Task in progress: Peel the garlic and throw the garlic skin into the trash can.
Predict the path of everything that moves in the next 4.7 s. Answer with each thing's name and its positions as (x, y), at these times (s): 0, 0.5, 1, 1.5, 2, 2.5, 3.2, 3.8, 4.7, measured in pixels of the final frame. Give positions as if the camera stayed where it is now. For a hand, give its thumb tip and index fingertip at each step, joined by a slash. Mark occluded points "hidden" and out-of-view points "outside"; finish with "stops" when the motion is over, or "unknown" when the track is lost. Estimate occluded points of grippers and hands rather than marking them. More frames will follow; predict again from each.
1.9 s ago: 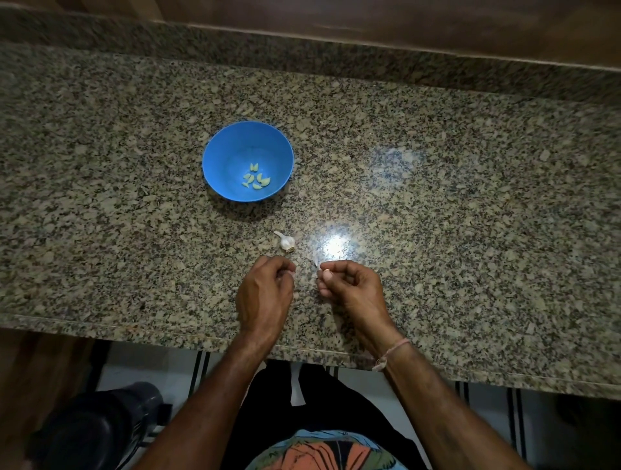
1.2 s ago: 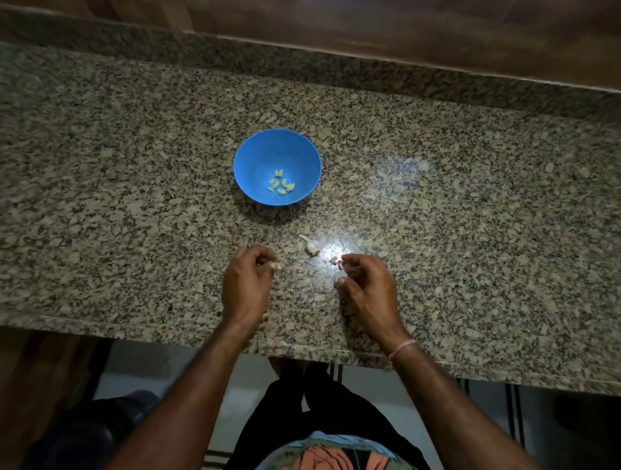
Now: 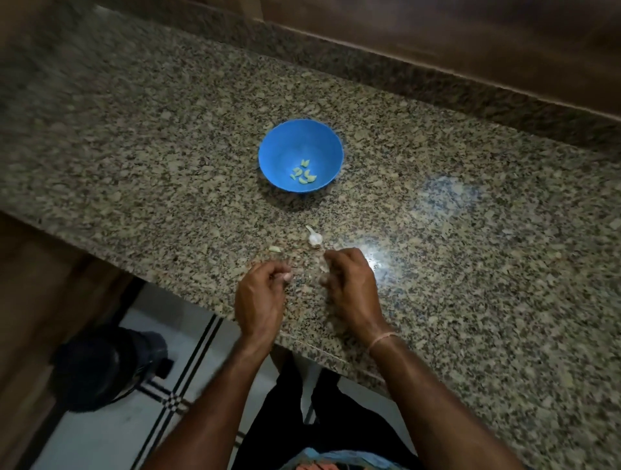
thin garlic skin scraps: (323, 266) (282, 281) (235, 299) outside outside hidden hidden hidden hidden
left hand: (284, 274)/(290, 268) (280, 279)/(284, 277) (209, 305)/(211, 304) outside outside (56, 398)/(51, 401) (57, 377)/(61, 377) outside (265, 252)/(269, 240)
right hand: (332, 263)/(327, 261) (311, 273)/(305, 272) (233, 299)/(228, 303) outside outside (73, 380)/(72, 381) (69, 378)/(66, 376) outside (315, 258)/(331, 235)

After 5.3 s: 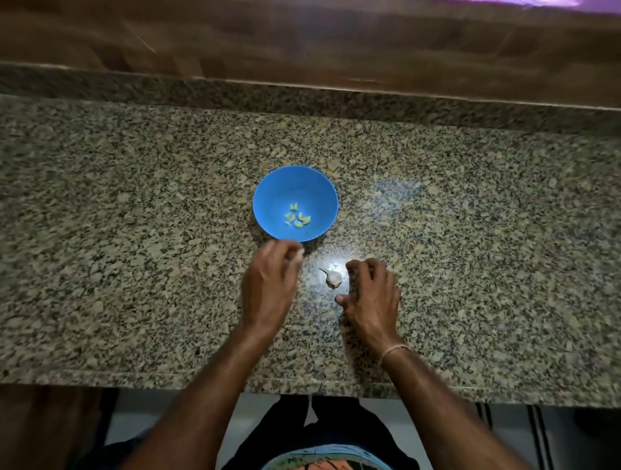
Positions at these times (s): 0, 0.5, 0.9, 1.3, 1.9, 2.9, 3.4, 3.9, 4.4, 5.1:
white garlic bulb with stem: (333, 278) (335, 270) (337, 262) (351, 266) (350, 274) (341, 288) (335, 289) (338, 286) (341, 292) (346, 295)
left hand: (297, 254)/(297, 250) (343, 285)/(346, 269) (332, 257)/(344, 253) (344, 260)/(354, 254) (345, 270)/(352, 260) (335, 286)/(342, 282) (330, 291)/(339, 290) (332, 285)/(341, 283) (337, 288)/(342, 285) (345, 292)/(346, 290)
right hand: (336, 298)/(350, 266) (338, 293)/(351, 262) (360, 272)/(361, 256) (362, 268)/(367, 260) (355, 275)/(363, 271) (340, 288)/(349, 289) (341, 290)/(343, 289) (342, 289)/(345, 290) (342, 293)/(340, 293) (351, 290)/(353, 297)

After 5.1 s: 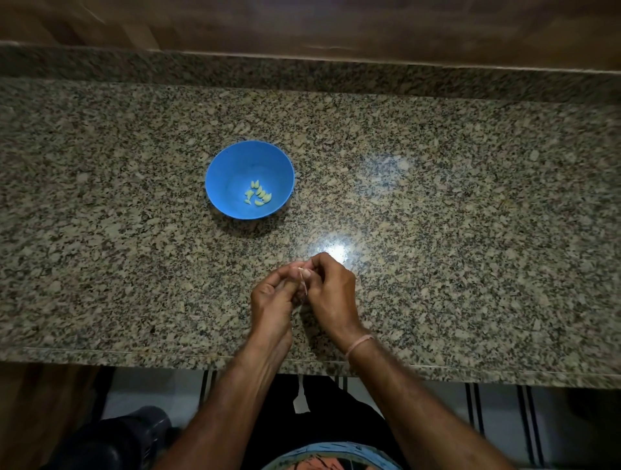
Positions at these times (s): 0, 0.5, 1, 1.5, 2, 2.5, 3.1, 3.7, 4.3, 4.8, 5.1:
white garlic bulb with stem: (301, 273) (296, 269) (293, 270) (288, 266) (297, 269) (306, 262) stops
pale garlic clove: hidden hidden hidden hidden (308, 264) (323, 283) (310, 289) (307, 292) (305, 292) (305, 287) (306, 285)
left hand: (300, 270)/(303, 268) (292, 265)/(298, 262) (292, 270)/(298, 265) (290, 262)/(297, 268) (297, 262)/(304, 268) (306, 269)/(286, 240) (304, 285)/(305, 283) (303, 286)/(306, 296) (296, 280)/(297, 290) (296, 281)/(302, 287) (297, 275)/(304, 282)
right hand: (304, 268)/(306, 274) (297, 262)/(297, 266) (288, 260)/(294, 269) (287, 263)/(291, 262) (310, 264)/(309, 263) (322, 285)/(324, 288) (316, 288)/(315, 290) (310, 294)/(311, 291) (313, 290)/(312, 289) stops

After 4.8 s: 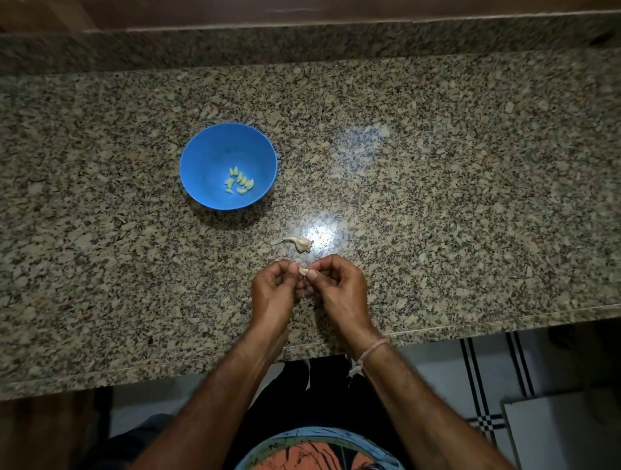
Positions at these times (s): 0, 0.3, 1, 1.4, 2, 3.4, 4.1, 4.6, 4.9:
pale garlic clove: (305, 271) (306, 268) (313, 276) (317, 277) (320, 275) (323, 265) (318, 271) (321, 268) (322, 263)
left hand: (294, 266)/(301, 271) (295, 260)/(303, 265) (309, 275)/(306, 272) (312, 279)/(311, 275) (314, 277)/(315, 275) (311, 268)/(312, 273) (312, 271)/(312, 270) (311, 269)/(315, 269) (304, 274)/(304, 273)
right hand: (310, 273)/(312, 272) (313, 270)/(313, 268) (317, 274)/(316, 271) (319, 275)/(316, 273) (326, 272)/(318, 268) (331, 270)/(325, 262) (319, 270)/(319, 266) (325, 275)/(321, 266) (327, 269)/(321, 262)

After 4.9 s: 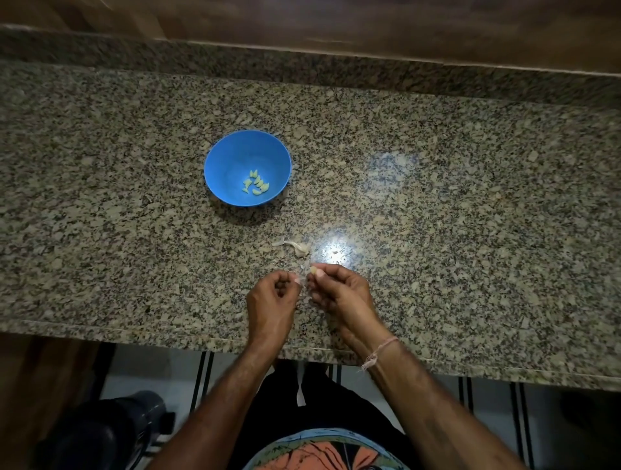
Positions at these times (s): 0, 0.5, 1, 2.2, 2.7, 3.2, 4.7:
left hand: (295, 278)/(296, 277) (303, 278)/(304, 278) (302, 277)/(304, 284) (301, 272)/(304, 281) (299, 275)/(301, 281) (302, 280)/(301, 273) (298, 288)/(285, 265)
right hand: (316, 277)/(313, 269) (317, 277)/(312, 277) (319, 273)/(316, 277) (314, 276)/(315, 279) (315, 278)/(315, 286) (317, 279)/(311, 284) (336, 289)/(340, 268)

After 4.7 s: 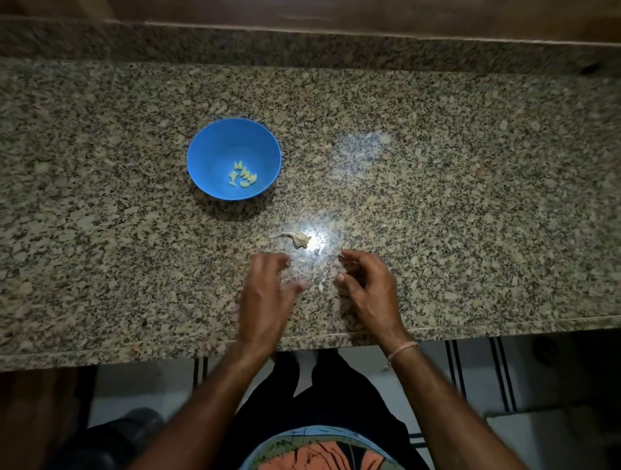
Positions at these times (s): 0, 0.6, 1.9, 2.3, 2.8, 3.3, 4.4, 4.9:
papery garlic skin pieces: (321, 252) hidden hidden hidden hidden (296, 302) outside outside
left hand: (304, 277)/(288, 256) (296, 282)/(303, 286) (275, 271)/(266, 262) (275, 234)/(273, 222) (279, 243)/(280, 244) (262, 312)/(260, 317) outside outside
right hand: (342, 274)/(343, 252) (325, 272)/(316, 254) (303, 272)/(301, 269) (309, 272)/(309, 272) (322, 274)/(320, 275) (291, 297)/(301, 306) outside outside

